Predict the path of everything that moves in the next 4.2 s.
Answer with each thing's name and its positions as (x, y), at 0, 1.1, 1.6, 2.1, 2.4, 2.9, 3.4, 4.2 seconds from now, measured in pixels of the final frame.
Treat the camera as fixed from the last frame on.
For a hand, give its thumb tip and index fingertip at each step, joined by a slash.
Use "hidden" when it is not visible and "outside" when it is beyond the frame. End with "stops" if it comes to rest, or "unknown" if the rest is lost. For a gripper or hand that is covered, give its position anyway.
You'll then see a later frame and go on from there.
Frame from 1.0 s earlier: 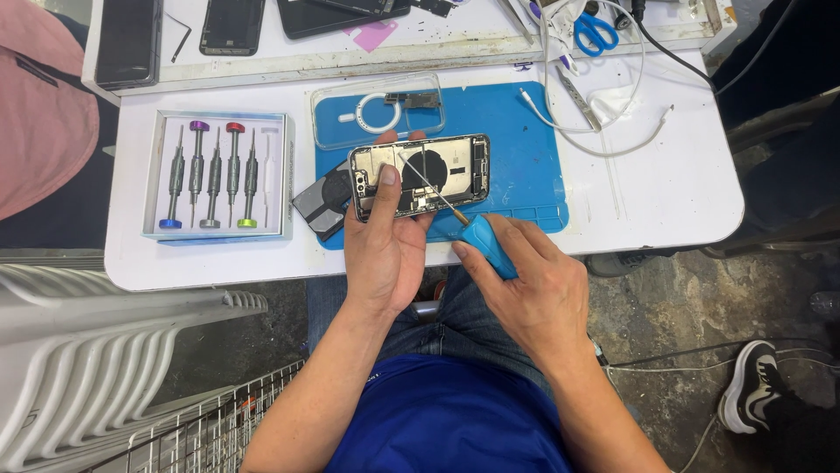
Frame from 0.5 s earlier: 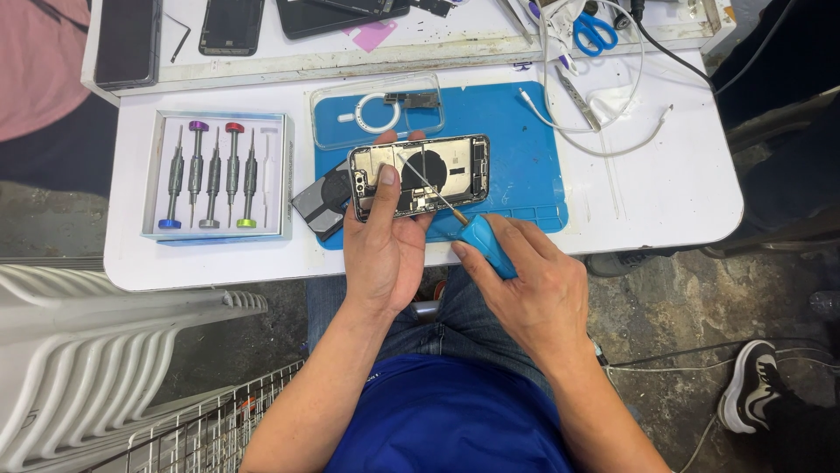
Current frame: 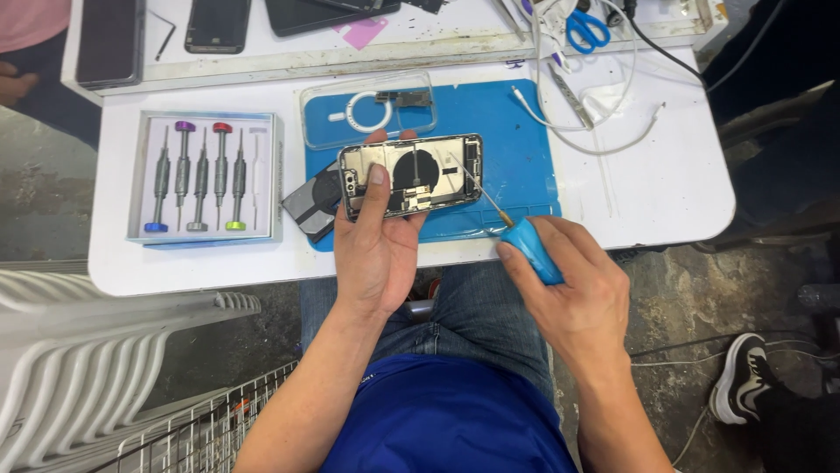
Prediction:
opened phone chassis: (411, 175) (407, 176) (409, 176) (409, 178) (413, 180) (369, 129) (464, 179) (480, 190)
blue-handled tool with thin metal shaft: (525, 243) (517, 248) (518, 247) (536, 251) (545, 262) (629, 293) (638, 303) (550, 375)
left hand: (378, 172)/(380, 134) (375, 172)/(376, 135) (375, 171)/(377, 135) (376, 171)/(377, 137) (389, 178)/(376, 138) (354, 75)/(360, 86) (489, 219)/(509, 127) (513, 275)/(521, 280)
right hand: (497, 244)/(521, 223) (496, 247)/(518, 231) (495, 248)/(520, 231) (513, 251)/(532, 234) (530, 268)/(543, 244) (621, 297)/(617, 279) (632, 306)/(617, 302) (556, 364)/(516, 345)

